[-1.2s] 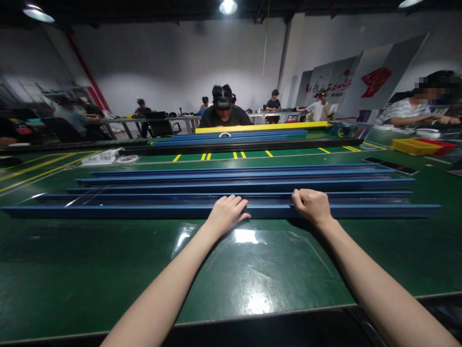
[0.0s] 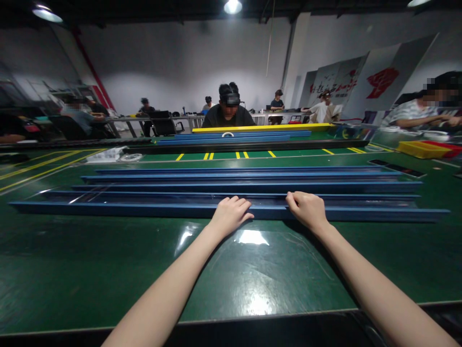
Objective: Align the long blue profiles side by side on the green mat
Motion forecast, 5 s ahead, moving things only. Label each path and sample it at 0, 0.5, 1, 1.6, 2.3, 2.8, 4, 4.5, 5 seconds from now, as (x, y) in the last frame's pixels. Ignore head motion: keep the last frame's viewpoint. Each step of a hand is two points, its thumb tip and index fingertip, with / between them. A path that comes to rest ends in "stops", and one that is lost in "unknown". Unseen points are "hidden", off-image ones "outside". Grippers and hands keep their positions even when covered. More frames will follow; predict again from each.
long blue channel profile: (230, 206) (228, 207) (228, 207) (228, 207) (228, 206) (228, 206) (238, 206) (238, 206) (248, 206)

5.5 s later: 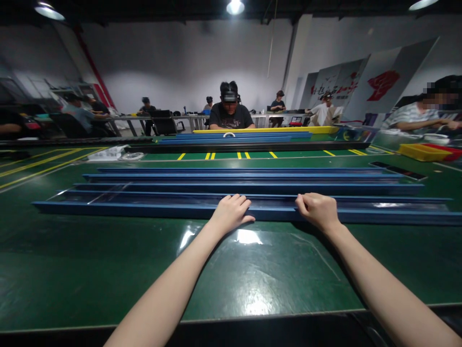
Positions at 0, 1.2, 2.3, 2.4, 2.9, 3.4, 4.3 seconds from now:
long blue channel profile: (253, 207) (258, 207) (260, 208) (259, 208) (259, 207) (265, 207) (274, 207)
right hand: (297, 196)/(304, 208) (298, 197)/(304, 209) (295, 198)/(302, 209) (293, 198)/(300, 209) (281, 198)/(287, 207) (290, 196)/(294, 206) (279, 201)/(285, 208)

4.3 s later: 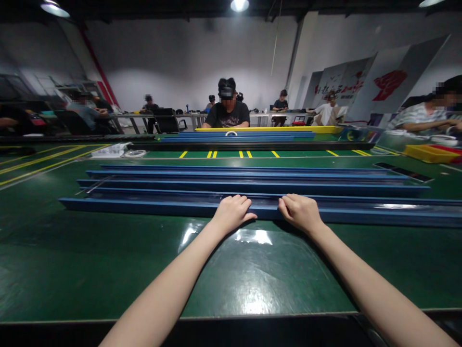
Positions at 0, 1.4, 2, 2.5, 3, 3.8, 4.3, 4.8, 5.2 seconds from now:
long blue channel profile: (276, 206) (289, 208) (295, 207) (301, 208) stops
right hand: (281, 200)/(287, 207) (287, 198)/(291, 207) (290, 194)/(294, 206) (300, 195)/(304, 207) (298, 194)/(304, 208) (296, 195)/(302, 208) (296, 195)/(302, 208) (296, 195)/(302, 208) (293, 195)/(297, 206)

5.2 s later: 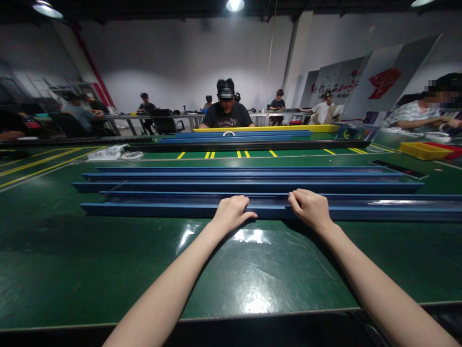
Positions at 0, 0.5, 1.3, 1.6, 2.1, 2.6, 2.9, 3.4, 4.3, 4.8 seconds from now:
long blue channel profile: (299, 206) (300, 205) (317, 206) (317, 206) (321, 206) stops

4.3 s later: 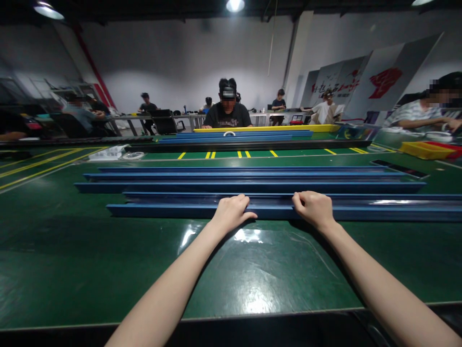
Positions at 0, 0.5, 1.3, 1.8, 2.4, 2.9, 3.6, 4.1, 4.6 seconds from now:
long blue channel profile: (325, 206) (326, 207) (336, 206) (337, 206) stops
right hand: (295, 195)/(298, 205) (289, 197)/(293, 206) (294, 194)/(298, 204) (300, 194)/(303, 204) (299, 194)/(303, 204) (299, 194)/(302, 204) (297, 194)/(302, 205) (277, 199)/(283, 205) (278, 197)/(283, 204)

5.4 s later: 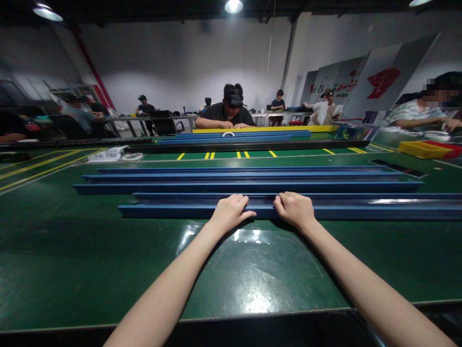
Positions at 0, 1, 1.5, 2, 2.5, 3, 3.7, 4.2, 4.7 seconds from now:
long blue channel profile: (337, 206) (337, 206) (337, 206) (337, 206) (338, 205) (346, 206) (355, 207) stops
right hand: (277, 197)/(281, 205) (277, 197)/(280, 205) (277, 197)/(281, 205) (276, 197)/(280, 205) (278, 197)/(282, 204) (290, 195)/(294, 204) (289, 196)/(294, 206) (283, 197)/(287, 206) (283, 197)/(288, 206)

